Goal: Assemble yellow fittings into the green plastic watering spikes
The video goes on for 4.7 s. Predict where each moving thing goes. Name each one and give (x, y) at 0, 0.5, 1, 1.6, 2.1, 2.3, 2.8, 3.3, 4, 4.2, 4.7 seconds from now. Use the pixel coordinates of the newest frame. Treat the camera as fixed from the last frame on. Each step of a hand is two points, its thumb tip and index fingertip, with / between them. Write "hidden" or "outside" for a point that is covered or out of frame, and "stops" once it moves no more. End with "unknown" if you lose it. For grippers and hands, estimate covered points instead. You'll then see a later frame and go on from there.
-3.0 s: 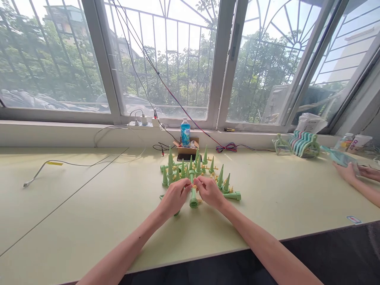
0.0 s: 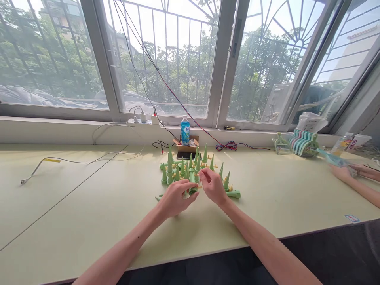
green plastic watering spike: (192, 189) (188, 183) (187, 181) (187, 181) (188, 179) (187, 177) stops
left hand: (197, 193)/(199, 188) (192, 185)/(195, 177) (191, 183)/(193, 174) (191, 183)/(194, 174) (193, 183)/(196, 176) (192, 181)/(194, 174) (194, 183)/(188, 170) (193, 178)/(191, 180) (194, 179)/(190, 182) stops
right hand: (201, 173)/(199, 177) (203, 171)/(201, 177) (203, 172)/(202, 178) (201, 174)/(199, 178) (199, 175)/(197, 178) stops

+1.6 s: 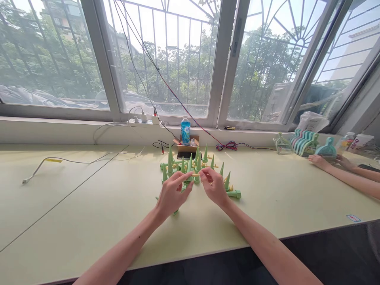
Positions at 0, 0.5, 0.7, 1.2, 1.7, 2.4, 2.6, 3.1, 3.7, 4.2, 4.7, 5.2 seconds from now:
left hand: (192, 183)/(195, 174) (193, 182)/(197, 175) (193, 180)/(195, 174) (195, 182)/(189, 169) (194, 178)/(191, 179) (195, 179)/(191, 182) stops
right hand: (201, 173)/(200, 177) (199, 175)/(198, 178) (199, 175)/(197, 178) (197, 177)/(195, 177) (196, 178)/(195, 179) (196, 177)/(195, 179) (197, 177)/(195, 180) (197, 176)/(198, 184) (199, 174)/(202, 188) (196, 179)/(196, 179) (196, 179)/(197, 182) (197, 177)/(199, 186)

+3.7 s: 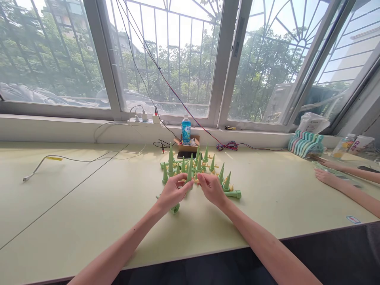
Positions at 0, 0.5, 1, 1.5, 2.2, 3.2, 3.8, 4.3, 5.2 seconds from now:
right hand: (199, 174)/(202, 188) (196, 179)/(196, 179) (196, 178)/(197, 182) (197, 177)/(199, 185) (195, 179)/(196, 182) (195, 179)/(196, 183) (196, 178)/(200, 189) (196, 177)/(198, 185) (197, 177)/(200, 188)

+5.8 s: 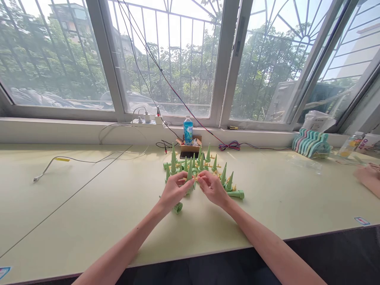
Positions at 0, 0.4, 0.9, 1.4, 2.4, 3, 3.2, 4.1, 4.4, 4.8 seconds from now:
right hand: (198, 179)/(198, 182) (199, 179)/(201, 185) (199, 178)/(204, 188) (199, 178)/(201, 186) (200, 177)/(205, 188) stops

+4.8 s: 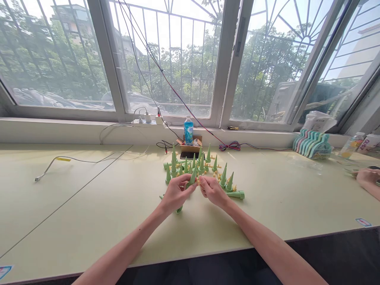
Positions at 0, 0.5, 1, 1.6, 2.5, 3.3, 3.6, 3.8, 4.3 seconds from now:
green plastic watering spike: (193, 177) (191, 175) (196, 182) (196, 184) (195, 186) (200, 182) (200, 181) (203, 175) (195, 159)
left hand: (198, 184)/(199, 184) (198, 182)/(198, 183) (201, 188)/(197, 192) (198, 190)/(197, 193) (197, 190)/(195, 193) (194, 181)/(185, 194) (200, 193)/(188, 201) (201, 195)/(188, 203) (202, 195)/(192, 206)
right hand: (200, 177)/(204, 190) (204, 173)/(204, 184) (202, 175)/(202, 179) (201, 177)/(202, 182) (200, 179)/(200, 182) (205, 174)/(209, 183) (205, 173)/(211, 183) (209, 169)/(213, 178) (196, 149)/(200, 158)

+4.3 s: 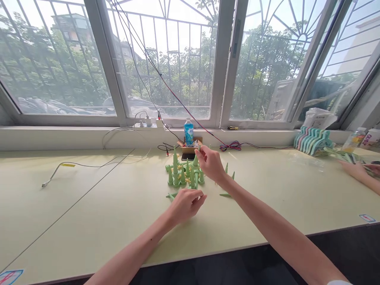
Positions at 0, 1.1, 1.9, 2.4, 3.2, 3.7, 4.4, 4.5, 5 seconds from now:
green plastic watering spike: (196, 160) (194, 169) (195, 167) (195, 167) (195, 167) hidden hidden hidden hidden
green plastic watering spike: (175, 202) (175, 202) (175, 202) (181, 207) (194, 187) (194, 183) stops
left hand: (204, 196)/(195, 207) (204, 195)/(198, 205) (174, 170)/(183, 184) (179, 171)/(185, 187) (192, 175)/(188, 191) (197, 178)/(187, 188) (199, 182)/(190, 191) (199, 181)/(189, 191) (196, 179)/(187, 189)
right hand: (196, 150)/(201, 159) (192, 163)/(197, 169) (182, 191)/(186, 193) (180, 213)/(190, 211) (199, 186)/(198, 194) (196, 191)/(196, 187) (195, 194)/(195, 189) (195, 195)/(194, 189) (202, 185)/(196, 189)

